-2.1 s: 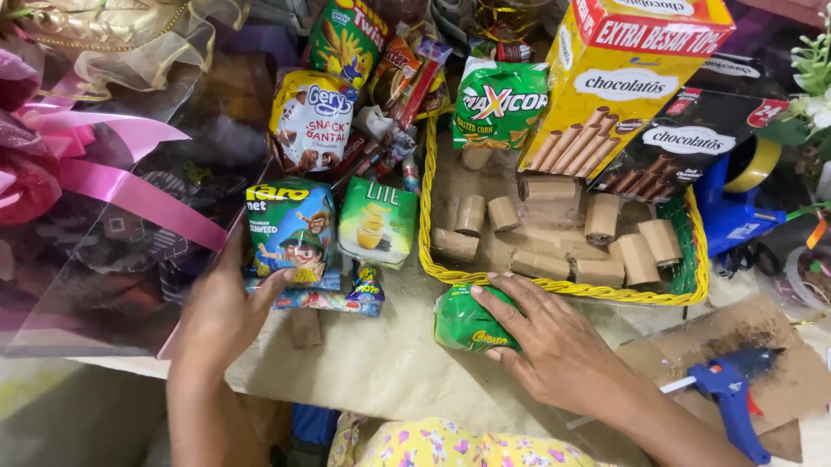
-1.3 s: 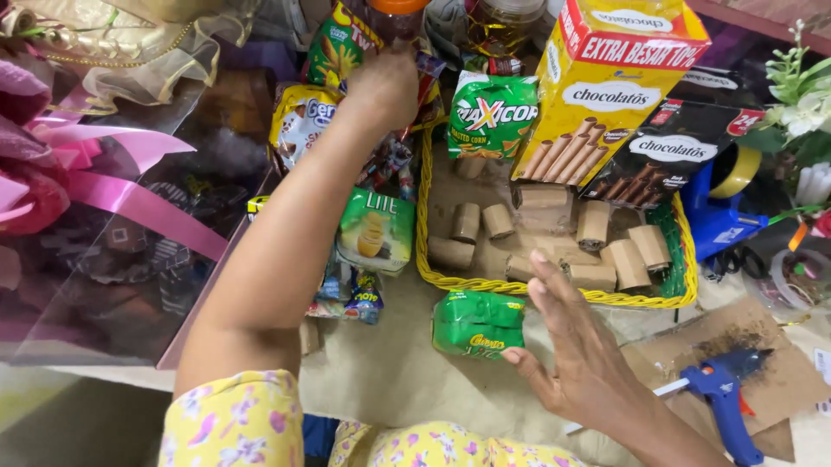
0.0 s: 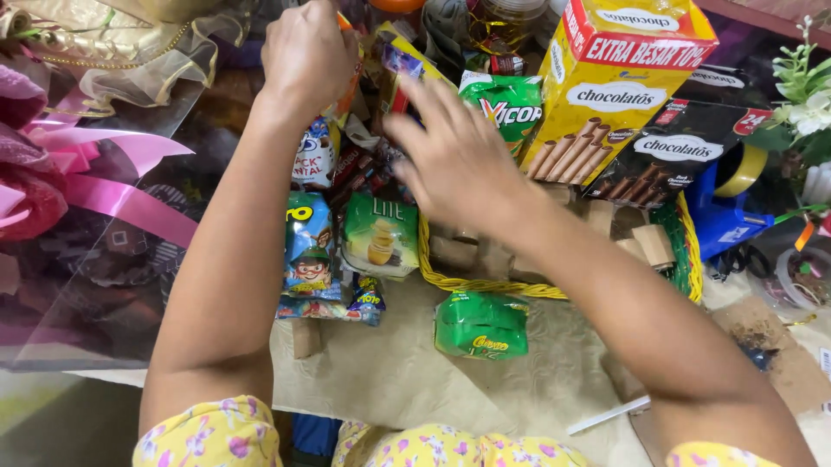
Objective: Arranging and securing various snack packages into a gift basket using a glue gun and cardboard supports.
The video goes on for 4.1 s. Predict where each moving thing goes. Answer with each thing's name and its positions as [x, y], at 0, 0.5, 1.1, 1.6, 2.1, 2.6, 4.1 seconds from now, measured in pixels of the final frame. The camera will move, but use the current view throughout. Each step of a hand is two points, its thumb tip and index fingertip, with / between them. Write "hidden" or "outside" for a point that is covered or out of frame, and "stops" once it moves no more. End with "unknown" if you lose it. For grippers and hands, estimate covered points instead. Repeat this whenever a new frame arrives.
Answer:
orange Better biscuit packet: [349, 65] hidden hidden [338, 57] [340, 64] hidden [461, 27]
yellow and brown cookie packet: [418, 67] hidden hidden [352, 70] [379, 93] [377, 78] hidden
left hand: [344, 34]/[327, 18] [308, 58]/[316, 40] [329, 56]/[326, 50] [320, 14]/[315, 20] [324, 28]/[313, 37] [335, 48]/[332, 49] [472, 81]/[472, 47]
right hand: [399, 169]/[388, 123] [359, 62]/[356, 49] [382, 45]/[363, 52] [362, 20]/outside [372, 31]/[349, 31] [361, 12]/[354, 17] outside

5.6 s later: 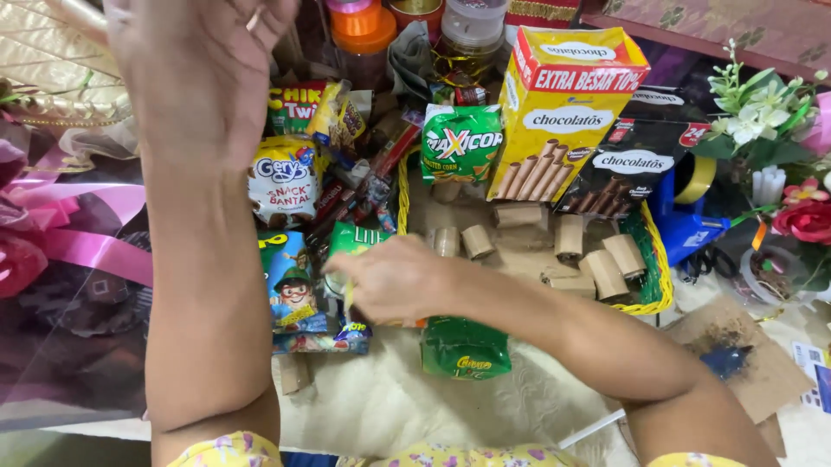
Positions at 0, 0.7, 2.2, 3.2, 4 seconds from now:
orange Better biscuit packet: [390, 319] [471, 88] [481, 83] [484, 85] [453, 70]
left hand: outside [442, 106]/[439, 78] [471, 114]/[449, 100] [470, 115]/[464, 102] [451, 106]/[436, 88]
right hand: [376, 288]/[334, 273] [593, 147]/[581, 92] [633, 283]/[595, 254] [655, 312]/[616, 279] [608, 421]/[579, 373]

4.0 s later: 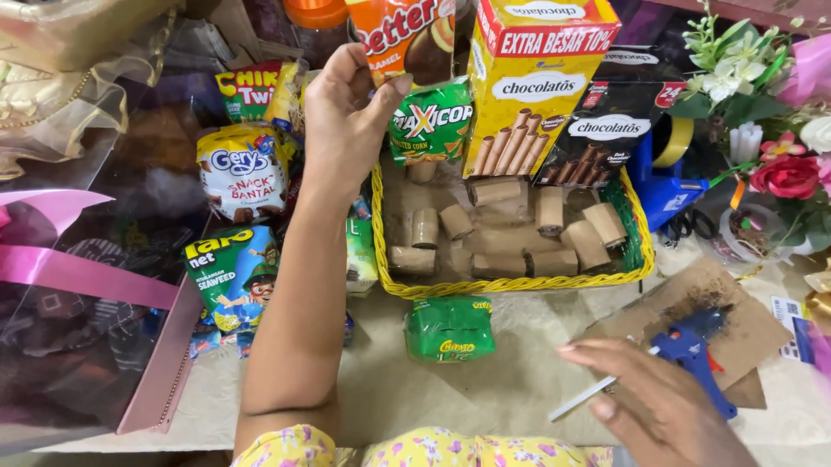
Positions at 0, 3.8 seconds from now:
orange Better biscuit packet: [406, 36] [292, 100]
left hand: [409, 77]/[391, 59] [243, 156]/[268, 117]
right hand: [591, 397]/[562, 350] [685, 305]/[671, 301]

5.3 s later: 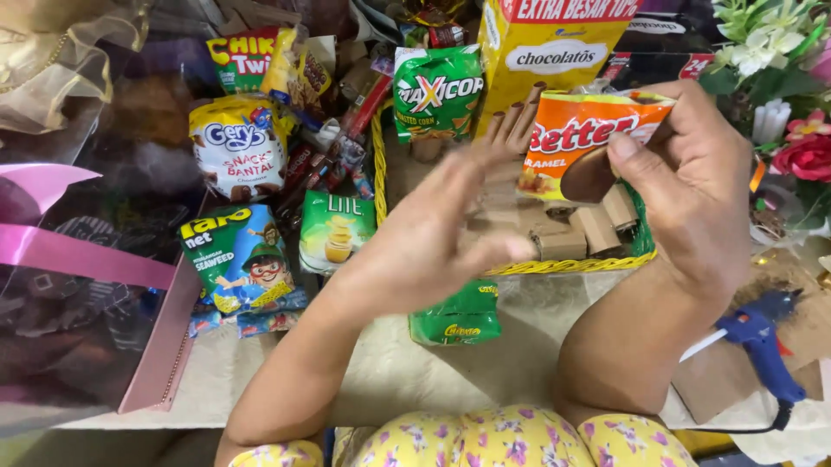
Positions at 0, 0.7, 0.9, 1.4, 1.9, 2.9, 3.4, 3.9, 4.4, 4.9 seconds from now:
orange Better biscuit packet: [584, 147] [437, 287] [423, 287] [483, 289] [437, 291] [519, 176] [468, 199] [389, 186] [373, 221] [379, 221]
Gery Snack Bantal bag: [239, 147] [239, 147] [239, 147] [239, 147] [239, 147] [239, 147] [239, 147] [253, 120] [271, 89] [411, 126]
left hand: [518, 235]/[510, 138] [293, 110]/[415, 38] [279, 104]/[405, 30] [319, 112]/[476, 53] [295, 89]/[431, 20] [379, 221]/[352, 181] [324, 181]/[296, 126] [265, 136]/[227, 90] [285, 85]/[204, 22] [432, 137]/[365, 63]
right hand: [613, 134]/[618, 120] [455, 268]/[395, 191] [442, 274]/[384, 213] [508, 273]/[455, 207] [456, 282]/[389, 222] [554, 162]/[532, 126] [502, 182]/[469, 157] [422, 183]/[398, 151] [388, 209]/[374, 163] [429, 191]/[487, 45]

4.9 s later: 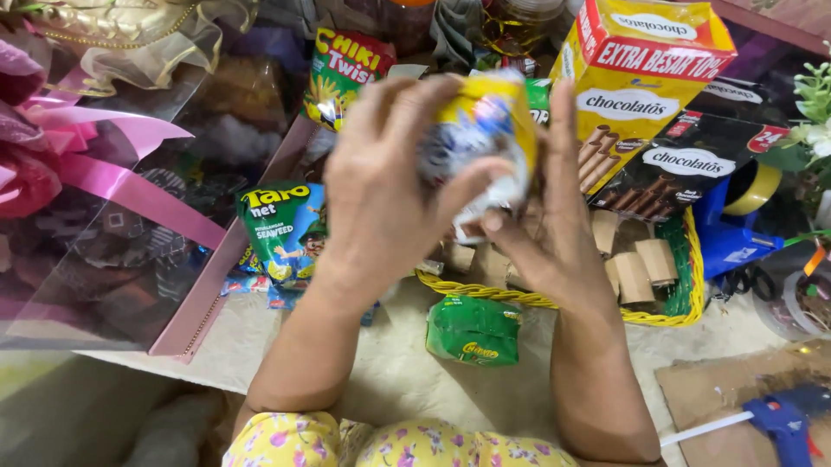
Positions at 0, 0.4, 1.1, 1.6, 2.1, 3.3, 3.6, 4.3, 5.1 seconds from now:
Gery Snack Bantal bag: [478, 149] [600, 142] [426, 203] [399, 201] [396, 216] [496, 208] stops
brown Nabati wafer packet: [362, 169] [365, 171] [349, 147] [322, 72] [325, 94] [273, 32] [224, 11] [402, 54] [501, 218]
long red snack stick pack: hidden hidden hidden [403, 61] [438, 121] [399, 144] [376, 74] [276, 104] [276, 104]
left hand: [500, 162]/[451, 86] [364, 149]/[330, 131] [356, 162]/[329, 117] [314, 56]/[288, 53] [319, 81]/[290, 63] [276, 27]/[247, 33] [200, 22]/[174, 57] [382, 82]/[356, 54] [516, 195]/[519, 158]
right hand: [484, 211]/[565, 89] [596, 186]/[706, 62] [442, 213]/[469, 122] [414, 200]/[435, 137] [425, 190]/[437, 143] [372, 152]/[374, 153] [375, 55]/[384, 56] [484, 134]/[454, 94] [573, 241]/[604, 282]

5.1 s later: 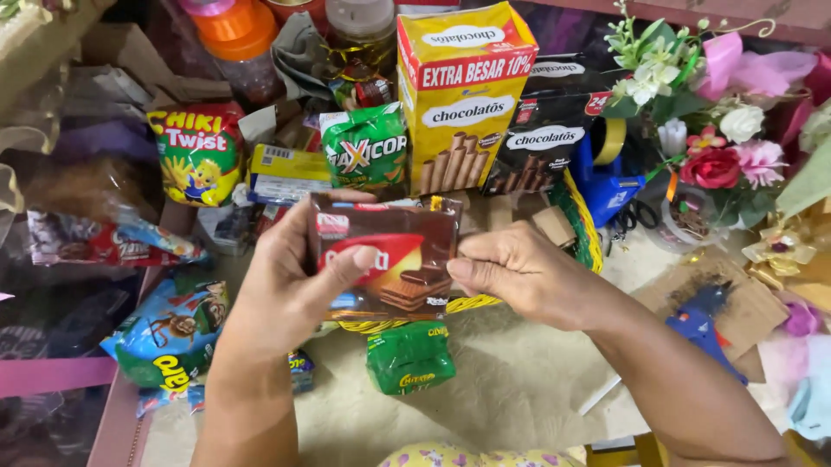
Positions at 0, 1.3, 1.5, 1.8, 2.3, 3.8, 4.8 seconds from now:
brown Nabati wafer packet: [386, 258] [247, 154] [299, 89] [343, 85] [349, 91] [215, 172] [234, 183]
left hand: [372, 252]/[370, 208] [229, 172]/[191, 109] [285, 102]/[262, 53] [323, 87]/[310, 44] [340, 100]/[331, 68] [201, 202]/[168, 140] [217, 217]/[188, 161]
right hand: [450, 265]/[492, 291] [534, 378]/[533, 359] [537, 355]/[536, 334] [536, 341]/[532, 326] [546, 329]/[540, 294] [625, 343]/[651, 277] [586, 354]/[587, 370]

